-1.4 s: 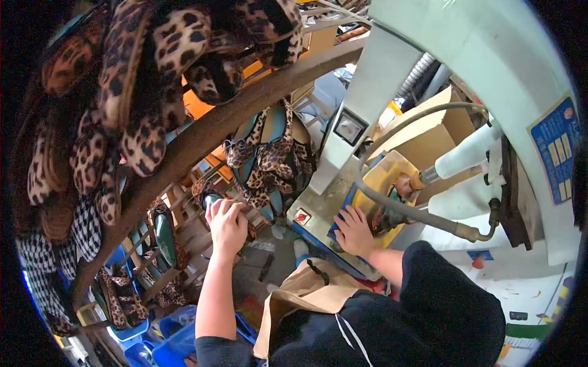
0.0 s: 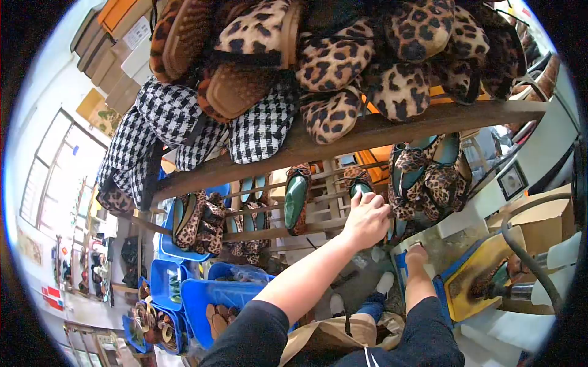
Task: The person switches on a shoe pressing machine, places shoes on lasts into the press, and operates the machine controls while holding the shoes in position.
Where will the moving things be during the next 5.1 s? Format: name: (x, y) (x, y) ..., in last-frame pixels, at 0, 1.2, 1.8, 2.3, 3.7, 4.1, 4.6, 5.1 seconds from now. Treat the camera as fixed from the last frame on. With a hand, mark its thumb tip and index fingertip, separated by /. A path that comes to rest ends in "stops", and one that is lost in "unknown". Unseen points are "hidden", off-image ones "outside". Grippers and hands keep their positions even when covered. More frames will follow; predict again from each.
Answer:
left hand: (384, 219)/(386, 213) (384, 218)/(387, 212) (385, 216)/(387, 211) (384, 216)/(388, 212) (385, 216)/(387, 212) (386, 216)/(387, 212) (424, 206)/(425, 200) (512, 194)/(507, 173)
right hand: (409, 253)/(412, 253) (411, 247)/(412, 252) (390, 282)/(391, 285) (447, 288)/(456, 278) (443, 288)/(452, 277) stops

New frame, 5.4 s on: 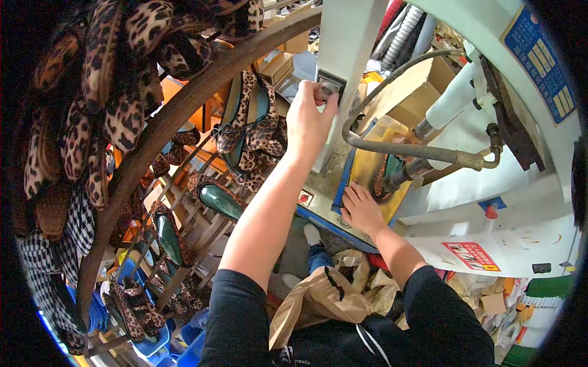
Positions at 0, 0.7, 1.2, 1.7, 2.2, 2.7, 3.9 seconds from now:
left hand: (336, 98)/(319, 88) (260, 149)/(245, 134) (238, 181)/(233, 187) stops

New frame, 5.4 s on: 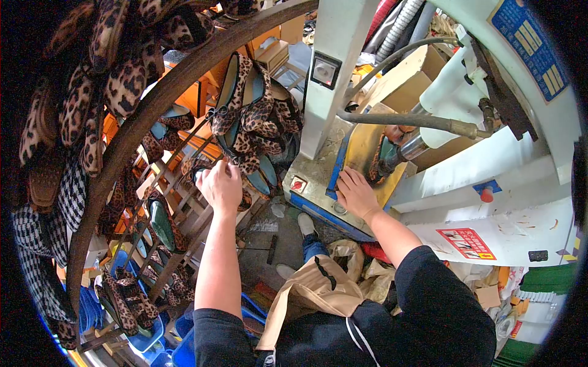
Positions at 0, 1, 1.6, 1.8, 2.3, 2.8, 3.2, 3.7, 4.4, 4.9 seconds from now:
right hand: (339, 193)/(340, 181) (339, 193)/(340, 181) (335, 195)/(338, 181) (325, 184)/(328, 170) (324, 181)/(330, 175) (326, 180)/(331, 177) (356, 197)/(366, 193) (368, 172)/(385, 176) (366, 168)/(386, 176) (366, 167)/(388, 174)

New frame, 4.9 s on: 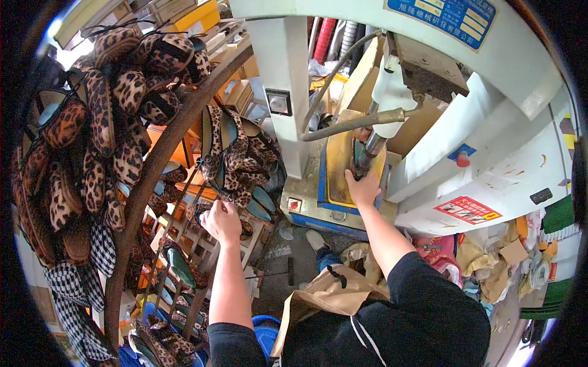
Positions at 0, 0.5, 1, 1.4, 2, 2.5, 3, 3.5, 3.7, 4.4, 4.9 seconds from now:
left hand: (225, 202)/(224, 207) (225, 202)/(223, 206) (226, 201)/(221, 204) (225, 202)/(224, 207) (224, 203)/(222, 206) (225, 203)/(223, 208) (225, 203)/(222, 206) (226, 202)/(223, 208) (226, 202)/(223, 208) (225, 202)/(224, 208) (255, 157)/(250, 155)
right hand: (346, 172)/(369, 172) (347, 172)/(368, 173) (346, 174)/(368, 170) (431, 177)/(431, 183) (458, 159)/(455, 163) (457, 158)/(455, 164) (461, 156)/(458, 163) (458, 156)/(458, 161) (458, 157)/(458, 162) (377, 194)/(386, 194) (348, 211)/(357, 202)

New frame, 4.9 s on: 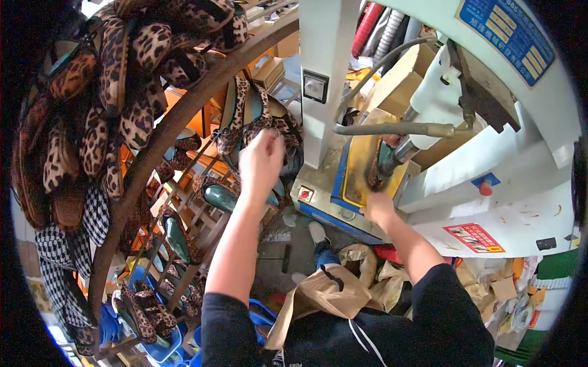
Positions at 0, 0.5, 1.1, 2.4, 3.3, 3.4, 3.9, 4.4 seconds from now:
left hand: (279, 139)/(274, 136) (320, 92)/(308, 95) (308, 81)/(321, 101) (308, 82)/(320, 101) (321, 94)/(307, 86) (318, 96)/(307, 88) (313, 99)/(312, 84) (318, 97)/(314, 85)

